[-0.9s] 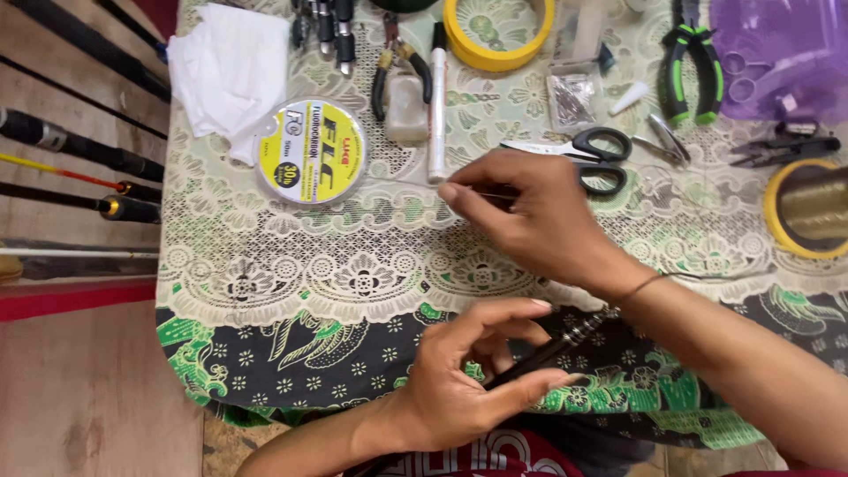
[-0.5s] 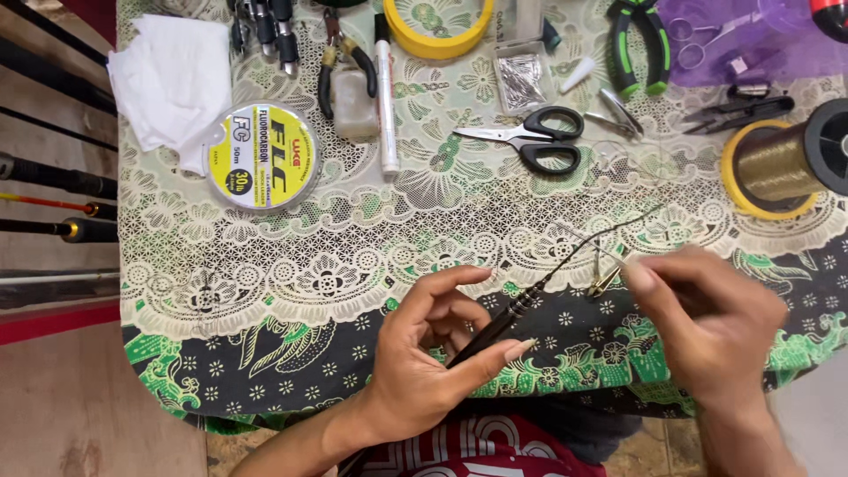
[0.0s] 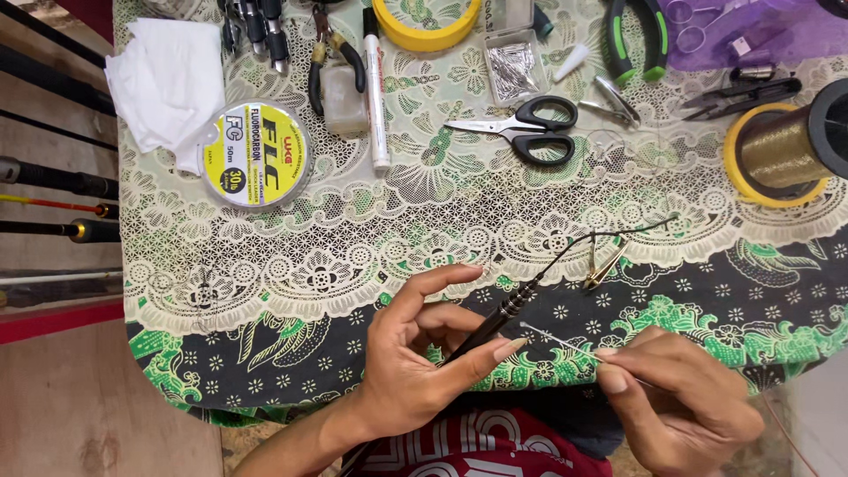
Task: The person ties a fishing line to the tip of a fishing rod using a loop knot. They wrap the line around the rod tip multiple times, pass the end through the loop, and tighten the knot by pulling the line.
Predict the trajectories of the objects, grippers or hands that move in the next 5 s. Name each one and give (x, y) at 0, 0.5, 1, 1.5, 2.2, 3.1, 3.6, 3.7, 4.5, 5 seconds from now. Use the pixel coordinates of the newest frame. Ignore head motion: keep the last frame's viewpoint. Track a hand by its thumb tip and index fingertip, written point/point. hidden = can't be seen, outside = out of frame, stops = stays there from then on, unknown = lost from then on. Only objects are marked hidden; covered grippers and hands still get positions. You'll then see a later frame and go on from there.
thin metal needle tool: (583, 351) (593, 352) (600, 361) (592, 360) (589, 356) (587, 354) (528, 237) (517, 216) (436, 58) (444, 76)
left hand: (510, 346)/(479, 271) (508, 344)/(485, 274) (506, 346)/(496, 280) (517, 350)/(492, 279) (516, 348)/(485, 290) (516, 349)/(484, 288) (509, 353)/(481, 282) (505, 355)/(480, 282) (500, 366)/(475, 313) (499, 359)/(479, 307)
right hand: (603, 363)/(614, 351) (614, 365)/(623, 352) (618, 374)/(627, 362) (611, 373)/(621, 362) (609, 369)/(618, 361) (605, 365)/(616, 357) (703, 331)/(704, 337) (740, 283)/(733, 295) (444, 86)/(450, 114) (477, 71)/(501, 98)

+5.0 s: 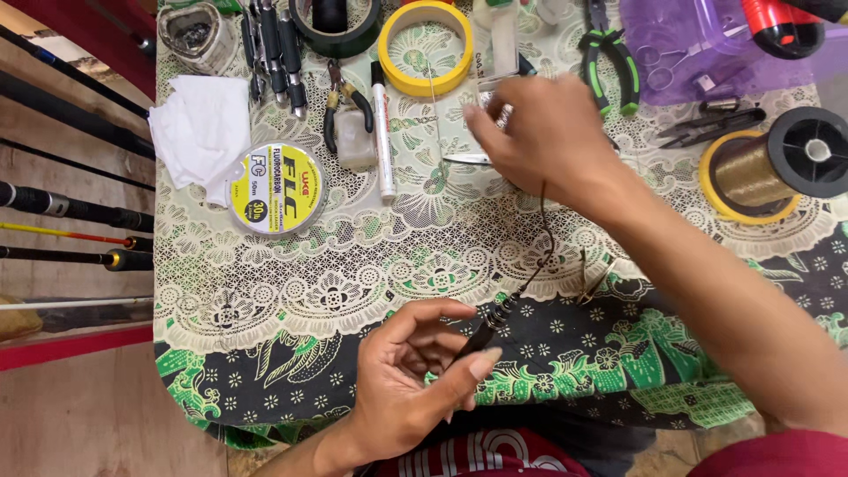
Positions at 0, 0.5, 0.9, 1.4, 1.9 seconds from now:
black fishing rod with cord tip: (472, 344) (502, 336) (503, 346) (521, 334) (515, 334)
small brass bobbin holder: (591, 282) (598, 292) (617, 287) (623, 273) (631, 279)
left hand: (491, 361)/(473, 315) (527, 348)/(497, 297) (560, 375)/(507, 303) (515, 332)/(521, 318) (503, 334)/(514, 327)
right hand: (466, 115)/(488, 136) (585, 280)/(609, 272) (594, 283)/(605, 289) (610, 284)/(615, 294) (628, 279)/(623, 290)

